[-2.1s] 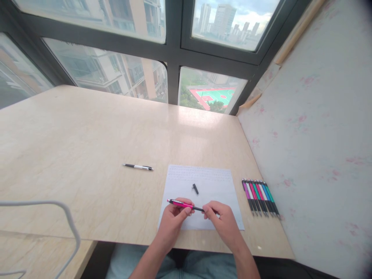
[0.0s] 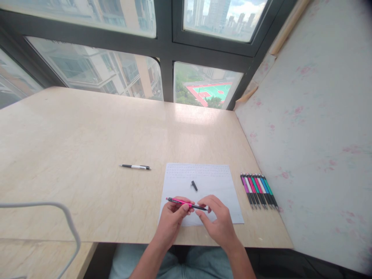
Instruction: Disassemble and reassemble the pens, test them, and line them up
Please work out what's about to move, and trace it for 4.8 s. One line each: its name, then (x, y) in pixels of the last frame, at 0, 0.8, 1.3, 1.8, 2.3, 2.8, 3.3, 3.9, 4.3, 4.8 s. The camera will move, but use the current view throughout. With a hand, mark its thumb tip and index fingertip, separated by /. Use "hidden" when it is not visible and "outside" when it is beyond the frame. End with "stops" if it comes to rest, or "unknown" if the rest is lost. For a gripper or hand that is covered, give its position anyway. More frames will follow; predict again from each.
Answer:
right hand: (199, 210)/(198, 209) (207, 204)/(206, 217) (208, 203)/(210, 223) (203, 207)/(204, 214) (205, 206)/(202, 216) (207, 205)/(206, 219) (208, 204)/(207, 218) (208, 205)/(207, 216) (206, 206)/(205, 212) (209, 206)/(207, 207)

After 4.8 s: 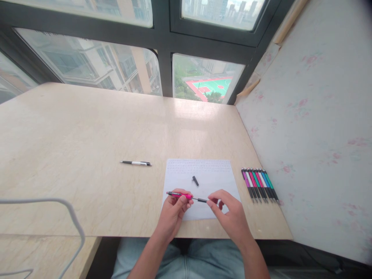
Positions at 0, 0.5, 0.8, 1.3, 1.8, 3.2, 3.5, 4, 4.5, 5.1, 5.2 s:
pink pen barrel: (180, 195) (179, 196) (177, 195) (177, 196) (176, 194) (183, 196) (186, 197) (186, 195) (189, 195) (192, 196) (189, 195)
black pen grip with tip: (203, 201) (203, 200) (204, 200) (201, 200) (222, 192) (201, 180) stops
thin ink refill: (195, 198) (195, 199) (195, 198) (194, 199) (196, 195) (205, 204) (206, 204) (205, 200) (207, 200) (206, 200) (203, 200)
left hand: (186, 196)/(186, 194) (186, 197)/(187, 197) (179, 196)/(181, 194) (180, 197)/(182, 195) (179, 194)/(179, 192) (190, 197)/(192, 196) (192, 198)/(193, 197) (192, 196)/(192, 196) (195, 197)/(194, 197) (199, 199)/(197, 196) (199, 200)/(195, 197)
right hand: (210, 200)/(208, 201) (212, 200)/(209, 201) (213, 201)/(210, 203) (210, 201)/(208, 202) (228, 193)/(228, 194) (219, 204)/(218, 212) (218, 204)/(216, 212) (224, 210)/(218, 207) (214, 205)/(209, 199) (209, 202)/(205, 204) (209, 203)/(205, 204)

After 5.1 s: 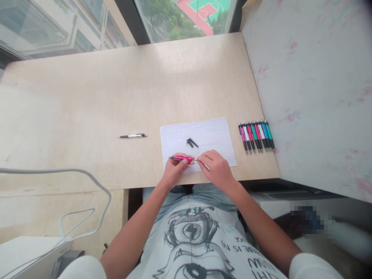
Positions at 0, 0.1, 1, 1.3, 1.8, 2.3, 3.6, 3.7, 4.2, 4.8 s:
pink pen barrel: (182, 158) (178, 159) (175, 156) (176, 159) (178, 160) (175, 159) (179, 156) stops
thin ink refill: (196, 160) (193, 161) (192, 161) (193, 164) (193, 165) (189, 164) (194, 146) stops
right hand: (198, 161)/(196, 162) (198, 162)/(195, 163) (210, 154)/(207, 154) (210, 148)/(208, 148) (202, 143)/(199, 145) (195, 150)/(192, 152) (191, 154)/(189, 157) (189, 155)/(187, 159) (188, 156)/(187, 157) (199, 154)/(197, 154)

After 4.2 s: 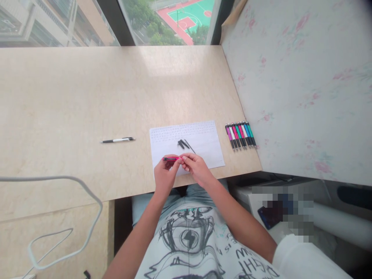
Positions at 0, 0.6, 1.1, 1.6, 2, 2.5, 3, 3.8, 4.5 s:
right hand: (182, 157)/(181, 159) (193, 154)/(190, 155) (203, 147)/(200, 147) (195, 143)/(192, 143) (184, 154)/(180, 157) (179, 159)/(178, 162) (181, 157)/(181, 159) (185, 160)/(184, 161) (195, 153)/(194, 154)

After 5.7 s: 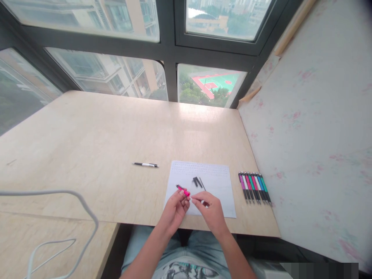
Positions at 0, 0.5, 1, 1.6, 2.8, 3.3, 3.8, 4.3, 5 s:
thin ink refill: (203, 184) (203, 184) (203, 186) (198, 197) (197, 197) (195, 197) (197, 198) (193, 197) (192, 196)
right hand: (194, 199)/(190, 199) (193, 198)/(191, 200) (209, 195)/(208, 196) (208, 203)/(205, 203) (203, 200)/(201, 204) (200, 198)/(198, 203) (207, 189)/(203, 187) (205, 185)/(198, 179) (204, 183)/(203, 183)

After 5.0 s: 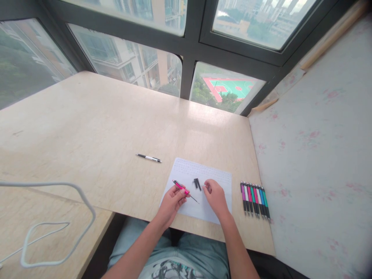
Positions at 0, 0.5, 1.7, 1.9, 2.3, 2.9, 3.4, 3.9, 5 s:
black pen grip with tip: (199, 184) (199, 184) (199, 184) (199, 184) (199, 184) (199, 184) (200, 185) (200, 184) (207, 199)
right hand: (205, 186)/(203, 186) (208, 196)/(207, 199) (203, 202)/(202, 205) (204, 202)/(202, 205) (203, 203)/(200, 205) (200, 198)/(199, 191) (202, 191)/(200, 188) (204, 188)/(202, 189) (213, 203)/(210, 201)

